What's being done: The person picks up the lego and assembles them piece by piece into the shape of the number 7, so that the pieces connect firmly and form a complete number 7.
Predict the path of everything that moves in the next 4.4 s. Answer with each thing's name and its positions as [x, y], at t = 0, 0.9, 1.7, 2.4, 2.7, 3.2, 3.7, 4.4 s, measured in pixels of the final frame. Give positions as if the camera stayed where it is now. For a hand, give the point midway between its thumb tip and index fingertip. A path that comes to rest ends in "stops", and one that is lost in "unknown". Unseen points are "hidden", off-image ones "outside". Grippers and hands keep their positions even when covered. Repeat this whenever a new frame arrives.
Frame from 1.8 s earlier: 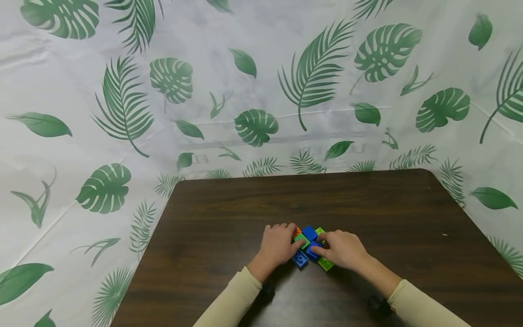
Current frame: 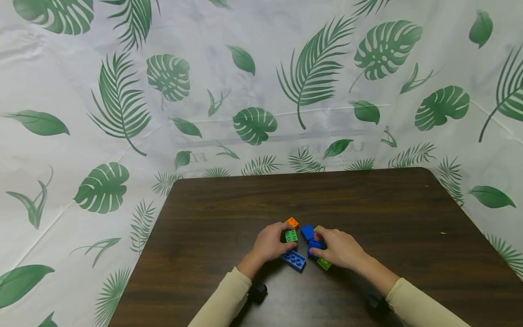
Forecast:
dark blue square brick: [315, 248] [303, 227] [291, 230] stops
right hand: [315, 247] [301, 227] [290, 231] [293, 231] [292, 232] [292, 232] [293, 231] [305, 227]

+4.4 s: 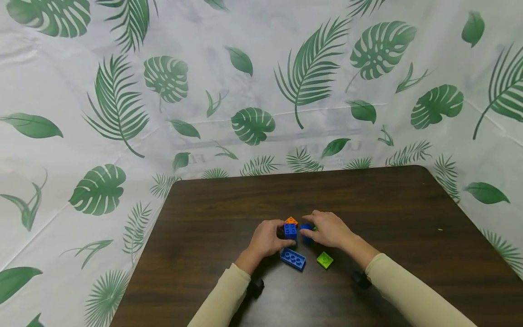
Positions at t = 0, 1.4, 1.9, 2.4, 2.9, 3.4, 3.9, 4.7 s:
dark blue square brick: [306, 231] [308, 219] [304, 214] [295, 217] [291, 222] stops
right hand: [304, 226] [308, 217] [305, 213] [296, 216] [292, 222] stops

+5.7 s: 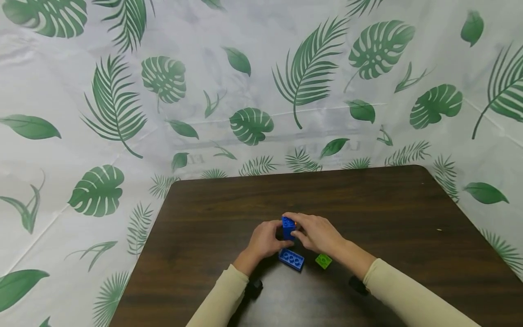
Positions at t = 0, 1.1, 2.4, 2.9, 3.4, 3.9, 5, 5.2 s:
long lime green plate: hidden [323, 237] [302, 209] [283, 217] stops
left hand: [294, 235] [293, 234] [295, 223] [294, 225] [293, 227] [293, 227] [294, 221] [294, 221]
right hand: [290, 225] [324, 239] [307, 210] [289, 218] stops

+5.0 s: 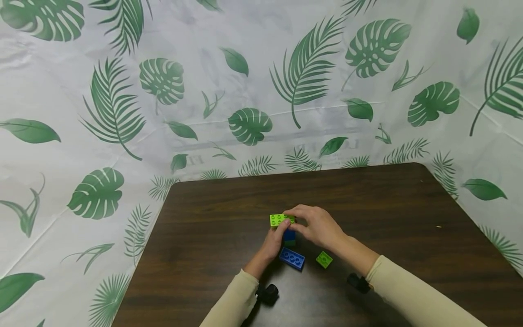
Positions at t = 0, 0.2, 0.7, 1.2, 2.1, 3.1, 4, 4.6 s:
small lime green square plate: [324, 260] [324, 260] [324, 260] [324, 260] [324, 260] [326, 261] [298, 264] [278, 256]
left hand: [294, 220] [294, 221] [294, 220] [294, 221] [293, 226] [270, 244] [294, 265] [281, 254]
right hand: [289, 220] [289, 220] [289, 220] [289, 221] [291, 222] [322, 259] [294, 267] [290, 261]

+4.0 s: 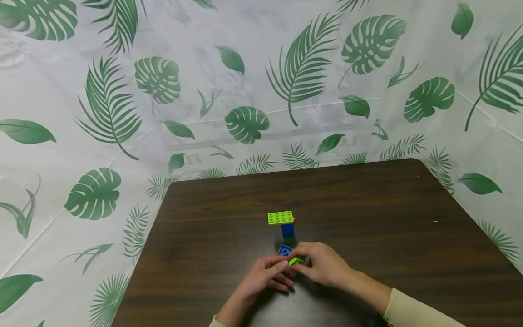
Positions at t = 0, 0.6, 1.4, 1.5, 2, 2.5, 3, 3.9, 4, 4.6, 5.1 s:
small lime green square plate: [296, 262] [276, 254] [260, 223] [261, 220] [262, 219] [262, 219] [262, 220] [262, 225] stops
long light blue brick: [286, 252] [291, 257] [296, 261] [296, 260] [295, 257] [288, 207] [273, 209] [267, 216] stops
left hand: [293, 262] [279, 252] [262, 219] [262, 216] [262, 213] [261, 212] [260, 211] [261, 211] stops
right hand: [293, 264] [288, 259] [300, 261] [301, 263] [304, 259] [298, 214] [282, 214] [277, 219] [277, 218] [277, 208] [275, 210]

